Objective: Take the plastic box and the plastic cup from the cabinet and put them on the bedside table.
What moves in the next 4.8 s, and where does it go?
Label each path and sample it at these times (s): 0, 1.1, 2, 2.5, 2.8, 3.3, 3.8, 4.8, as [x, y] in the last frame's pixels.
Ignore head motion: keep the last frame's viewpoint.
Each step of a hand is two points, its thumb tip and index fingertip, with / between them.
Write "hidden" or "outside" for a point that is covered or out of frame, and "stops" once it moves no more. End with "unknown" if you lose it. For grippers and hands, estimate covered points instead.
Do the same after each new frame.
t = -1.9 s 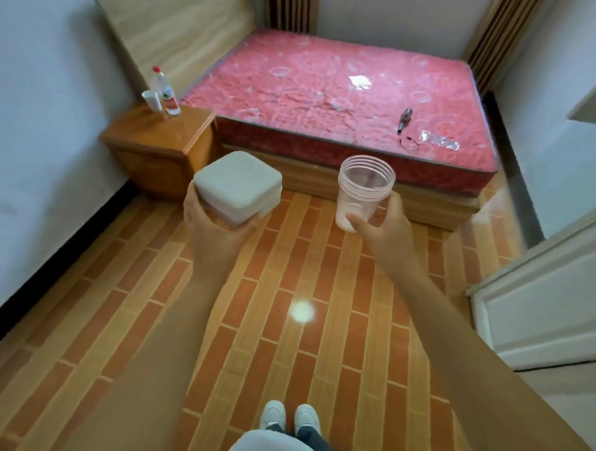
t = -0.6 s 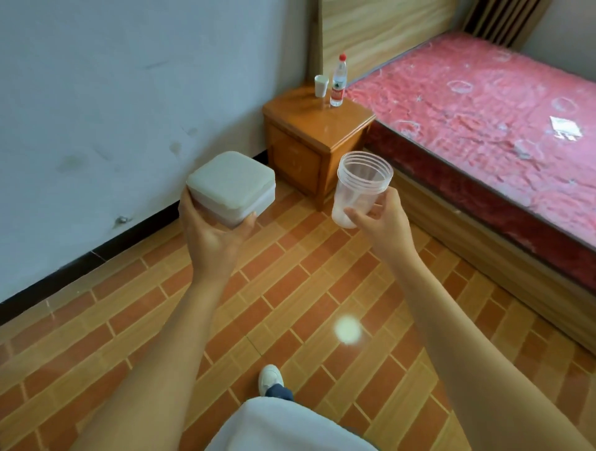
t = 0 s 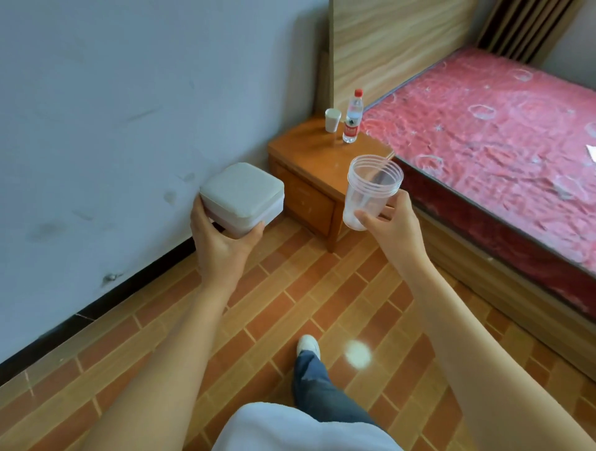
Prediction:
white square plastic box: [242, 196] [285, 51] [314, 100] [316, 129] [315, 133] [315, 137] [317, 133] [316, 82]
clear plastic cup stack: [371, 191] [341, 62] [344, 113] [344, 134] [342, 139] [342, 140] [342, 141] [335, 89]
left hand: [265, 222]/[206, 187] [291, 69]/[271, 44] [318, 108]/[304, 95] [322, 136]/[306, 124] [322, 142]/[304, 126] [318, 146]/[304, 130] [324, 142]/[306, 129] [332, 73]/[340, 65]
right hand: [356, 208]/[379, 189] [331, 76]/[353, 71] [335, 119]/[351, 119] [335, 140]/[348, 139] [333, 144]/[346, 142] [332, 145]/[345, 140] [331, 144]/[346, 142] [370, 89]/[382, 77]

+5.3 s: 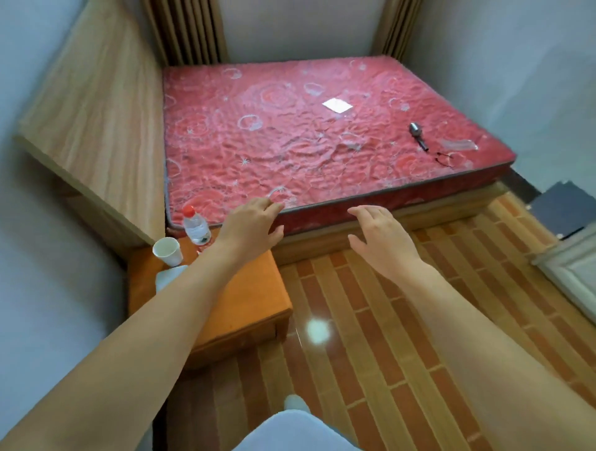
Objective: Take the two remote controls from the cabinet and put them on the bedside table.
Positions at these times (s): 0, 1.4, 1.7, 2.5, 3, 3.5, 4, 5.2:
left hand: [282, 223]/[280, 201] outside outside outside outside outside outside outside
right hand: [350, 232]/[350, 205] outside outside outside outside outside outside outside

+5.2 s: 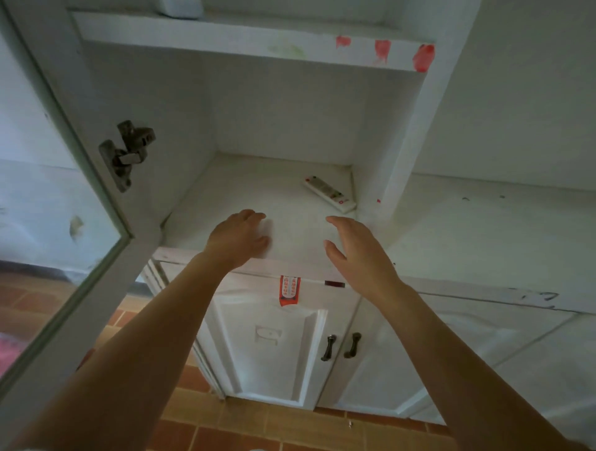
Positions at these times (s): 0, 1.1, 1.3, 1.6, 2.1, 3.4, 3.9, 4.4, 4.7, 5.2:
white TV remote with colored buttons: [330, 193] [324, 189] [321, 187] [318, 189] [311, 179] [291, 117] outside outside outside outside
white air conditioner remote with display: [180, 7] [180, 7] [180, 7] [180, 7] [180, 7] [180, 7] [180, 7] outside outside outside
left hand: [268, 236]/[263, 213] [270, 235]/[264, 218] [272, 235]/[264, 219] [270, 235]/[263, 218] [269, 235]/[264, 221] [182, 118]/[155, 75] [181, 16]/outside [202, 12]/outside outside [182, 3]/outside
right hand: [325, 238]/[326, 211] [333, 213]/[339, 199] [335, 213]/[340, 194] [332, 211]/[338, 194] [326, 196]/[330, 188] [325, 147]/[315, 123] [343, 27]/[334, 21] [342, 13]/outside [346, 18]/[339, 3] [360, 15]/outside

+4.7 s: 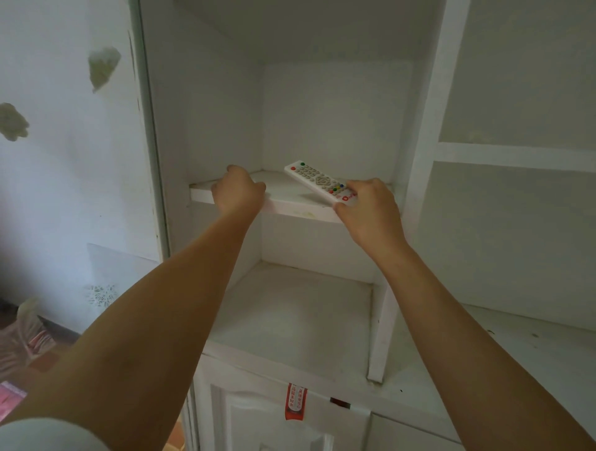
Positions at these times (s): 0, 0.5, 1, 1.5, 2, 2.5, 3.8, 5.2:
white TV remote with colored buttons: [321, 183] [325, 183] [326, 274] outside outside hidden hidden hidden
white air conditioner remote with display: [241, 178] [235, 175] [201, 277] outside outside hidden hidden hidden
left hand: [253, 183]/[239, 180] [246, 196]/[208, 164] [215, 318]/[161, 270] outside outside unknown
right hand: [340, 201]/[339, 191] [343, 205]/[347, 180] [350, 311]/[366, 266] outside/[402, 447] outside unknown

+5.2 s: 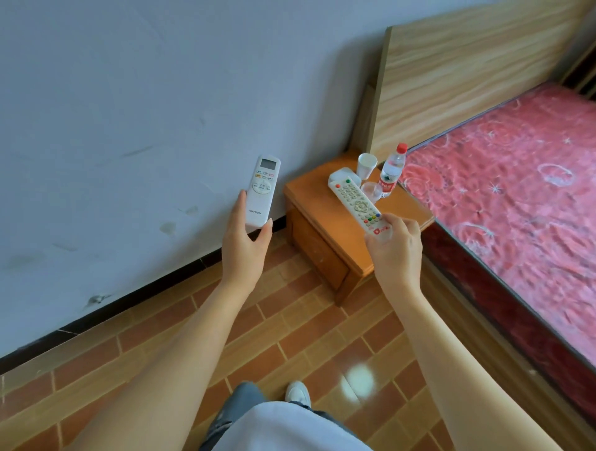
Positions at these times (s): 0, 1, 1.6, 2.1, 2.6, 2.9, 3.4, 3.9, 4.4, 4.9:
white TV remote with colored buttons: [360, 206] [380, 115] [414, 131] [389, 152] [351, 196] [345, 210] [344, 217] [342, 217] stops
white air conditioner remote with display: [262, 191] [321, 92] [365, 99] [349, 129] [318, 174] [317, 189] [319, 199] stops
left hand: [268, 218]/[241, 188] [316, 108]/[312, 85] [358, 112]/[359, 91] [341, 138]/[345, 120] [311, 184]/[314, 166] [311, 199]/[313, 182] [313, 210]/[313, 194] [312, 215]/[312, 198] [311, 212]/[313, 197] [320, 184]/[327, 171]
right hand: [371, 230]/[387, 207] [377, 132]/[397, 125] [409, 146]/[427, 143] [382, 165]/[399, 168] [344, 208]/[360, 211] [340, 220]/[353, 223] [335, 225]/[351, 229] [332, 221]/[344, 231] [332, 220]/[340, 228] [350, 206]/[364, 209]

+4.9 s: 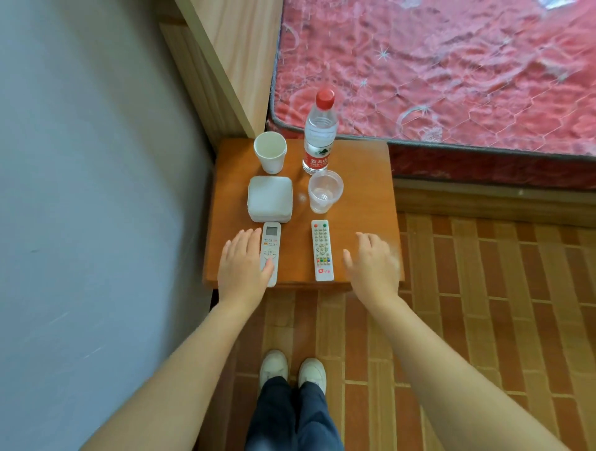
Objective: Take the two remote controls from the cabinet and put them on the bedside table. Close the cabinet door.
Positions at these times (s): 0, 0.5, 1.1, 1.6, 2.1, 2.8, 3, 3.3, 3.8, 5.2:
left hand: [273, 253]/[256, 224] [399, 182]/[400, 132] unknown
right hand: [346, 246]/[359, 228] outside unknown

